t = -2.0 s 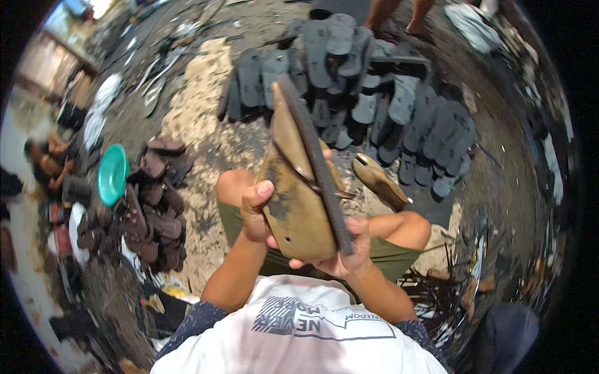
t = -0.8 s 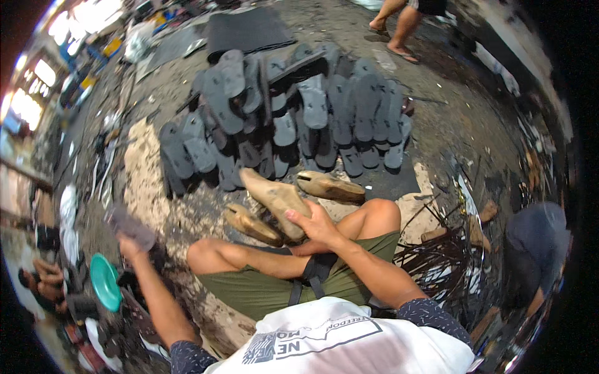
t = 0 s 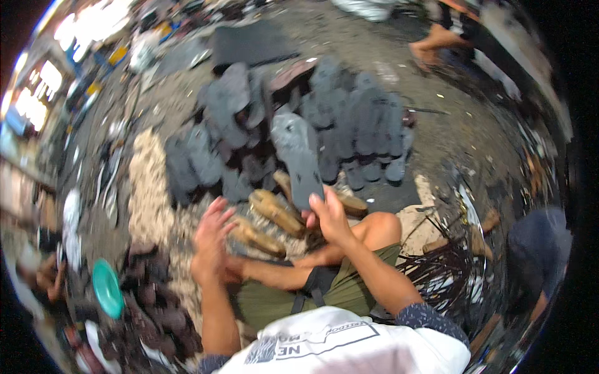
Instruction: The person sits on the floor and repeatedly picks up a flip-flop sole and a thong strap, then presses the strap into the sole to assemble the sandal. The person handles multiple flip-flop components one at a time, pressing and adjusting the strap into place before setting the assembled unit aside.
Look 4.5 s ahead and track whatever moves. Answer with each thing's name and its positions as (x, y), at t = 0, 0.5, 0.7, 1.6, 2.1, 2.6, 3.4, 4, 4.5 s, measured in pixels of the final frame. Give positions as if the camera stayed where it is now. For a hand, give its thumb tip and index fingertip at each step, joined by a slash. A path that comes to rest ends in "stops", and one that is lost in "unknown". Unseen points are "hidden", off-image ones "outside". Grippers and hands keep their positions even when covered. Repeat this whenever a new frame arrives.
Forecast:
wooden shoe last with two dark spots: (348, 202) (348, 202) (348, 202) (333, 193) (260, 228) (255, 229) (244, 241) (256, 297) (293, 283)
brown flip-flop with dark sole: (299, 159) (288, 270) (286, 276) (234, 222) (214, 212) (219, 210) (243, 238) (270, 275) (267, 272)
left hand: (216, 213)/(217, 199) (284, 263)/(277, 247) (278, 261)/(269, 250) (229, 234)/(232, 228) (226, 241)/(220, 225) (236, 252)/(231, 230) (253, 254)/(224, 238) (236, 321)/(230, 283) (257, 301)/(255, 271)
right hand: (319, 197)/(316, 190) (284, 244)/(281, 235) (283, 254)/(282, 242) (346, 211)/(343, 187) (282, 257)/(286, 228) (276, 270)/(284, 239) (276, 289)/(274, 253) (307, 294)/(318, 309) (296, 216)/(270, 228)

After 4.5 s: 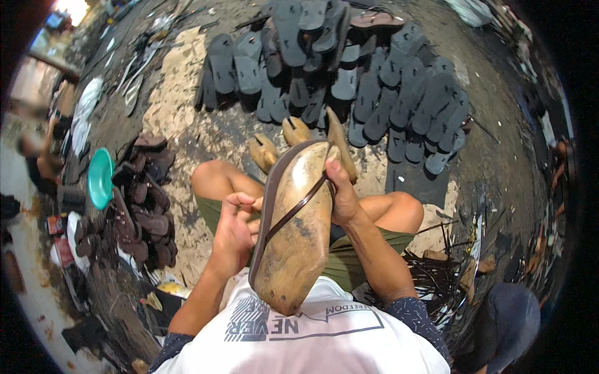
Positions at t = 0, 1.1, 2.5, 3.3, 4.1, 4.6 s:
wooden shoe last with two dark spots: (298, 229) (252, 180) (269, 164) (397, 175) stops
brown flip-flop with dark sole: (273, 206) (282, 156) (162, 147) hidden hidden hidden
brown flip-flop with dark sole: hidden hidden hidden (423, 92) (282, 217) (268, 183)
left hand: (252, 237)/(262, 201) (239, 228)/(243, 141) (133, 151)/(147, 144) (154, 140)/(155, 129) (276, 196)/(271, 179) (280, 205)/(264, 168)
right hand: (331, 155)/(294, 158) (326, 190)/(274, 189) (295, 188)/(297, 166) (411, 103)/(408, 108) (287, 196)/(285, 183) (317, 157)/(325, 137)

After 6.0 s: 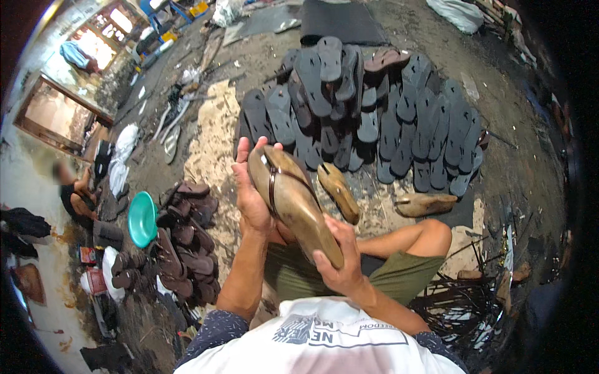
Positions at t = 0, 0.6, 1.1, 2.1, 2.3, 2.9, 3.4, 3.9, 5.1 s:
wooden shoe last with dark patch: (295, 203) (302, 261) (298, 255) (333, 257) (335, 257) (323, 247) (301, 210) hidden (358, 202)
brown flip-flop with dark sole: (279, 198) (320, 249) (306, 245) (313, 244) (315, 244) (316, 234) (322, 187) (314, 189) (236, 195)
left hand: (237, 169)/(253, 145) (265, 275)/(280, 236) (254, 289)/(267, 245) (291, 260)/(317, 251) (296, 266)/(325, 265) (286, 258)/(286, 238) (273, 233)/(279, 177) (318, 229)/(313, 204) (210, 192)/(229, 170)
right hand: (314, 251)/(329, 220) (340, 263)/(331, 283) (333, 272)/(328, 272) (358, 197)/(325, 198) (356, 196)/(325, 196) (335, 194)/(320, 211) (350, 237)/(307, 240) (333, 243)/(341, 203) (372, 217)/(375, 209)

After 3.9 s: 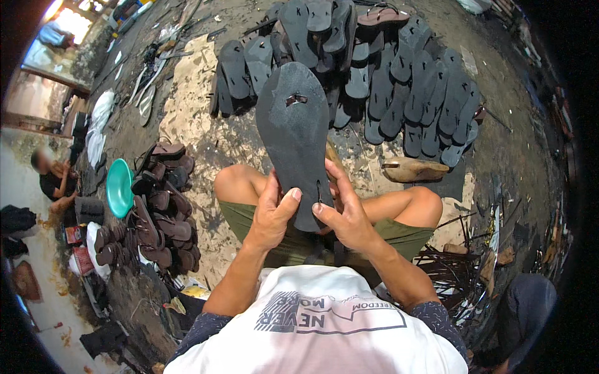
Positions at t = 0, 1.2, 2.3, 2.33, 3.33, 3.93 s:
brown flip-flop with dark sole: (296, 145) (210, 154) hidden hidden hidden hidden
brown flip-flop with dark sole: hidden hidden (410, 87) (408, 97) (321, 210) (292, 156)
brown flip-flop with dark sole: hidden hidden (365, 105) (366, 103) (360, 130) (360, 130)
left hand: (300, 191)/(295, 162) (182, 151)/(202, 127) (182, 160)/(183, 150) (201, 152)/(203, 142) (307, 182)/(292, 158) (286, 171)/(287, 157)
right hand: (316, 207)/(327, 161) (358, 178)/(362, 170) (401, 109)/(398, 113) (395, 111)/(389, 115) (329, 190)/(332, 180) (426, 177)/(423, 158)

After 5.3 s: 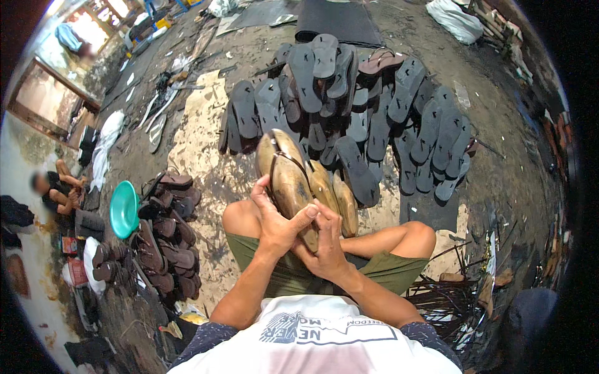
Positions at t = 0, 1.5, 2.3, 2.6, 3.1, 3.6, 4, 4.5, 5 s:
wooden shoe last with two dark spots: (288, 185) (302, 229) (296, 195) (294, 184) (407, 184) (425, 214) stops
brown flip-flop with dark sole: (288, 185) (327, 209) (307, 177) (270, 181) (153, 232) (163, 232) stops
brown flip-flop with dark sole: (357, 170) (357, 170) (357, 170) (357, 170) (357, 170) (354, 162) (335, 224) (320, 243) (322, 242)
left hand: (314, 206)/(267, 177) (285, 252)/(272, 188) (312, 219)/(285, 182) (265, 210)/(259, 177) (123, 223)/(109, 229) (375, 184)/(389, 175) (343, 213)/(343, 194) (312, 219)/(318, 217) (318, 214)/(304, 188)
right hand: (291, 246)/(312, 211) (353, 203)/(322, 189) (325, 216)/(326, 189) (303, 239)/(330, 186) (418, 204)/(424, 190) (444, 214)/(448, 203) (344, 198)/(349, 181) (323, 224)/(327, 206) (334, 223)/(335, 212)

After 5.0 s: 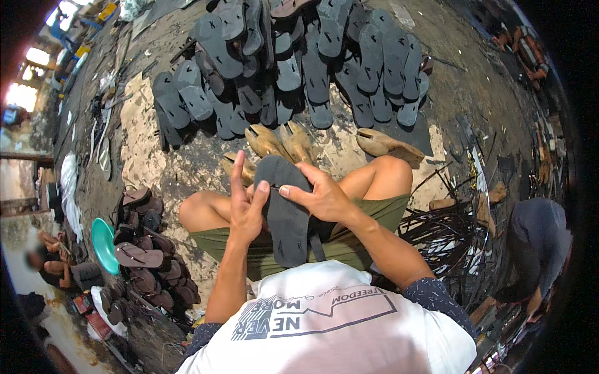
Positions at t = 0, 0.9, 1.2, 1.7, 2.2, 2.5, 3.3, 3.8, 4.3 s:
wooden shoe last with two dark spots: (388, 147) (354, 141) (266, 181) (242, 179) (242, 173) (262, 213) (221, 246) (248, 216) (270, 192)
brown flip-flop with dark sole: (285, 210) (234, 163) (219, 154) (217, 180) (237, 171) (283, 203) (230, 215) (235, 172) (224, 168)
left hand: (264, 185)/(244, 161) (230, 179)/(226, 166) (238, 192)/(220, 168) (208, 170)/(179, 124) (256, 180)/(222, 170) (244, 221)/(236, 193) (182, 271)/(199, 200) (249, 215)/(232, 183) (238, 244)/(182, 189)
right hand: (285, 188)/(285, 175) (386, 167)/(378, 133) (291, 220)/(294, 185) (272, 229)/(281, 193) (266, 235)/(264, 185) (277, 183)/(263, 173) (296, 234)/(287, 252) (275, 226)/(271, 180) (257, 220)/(269, 164)

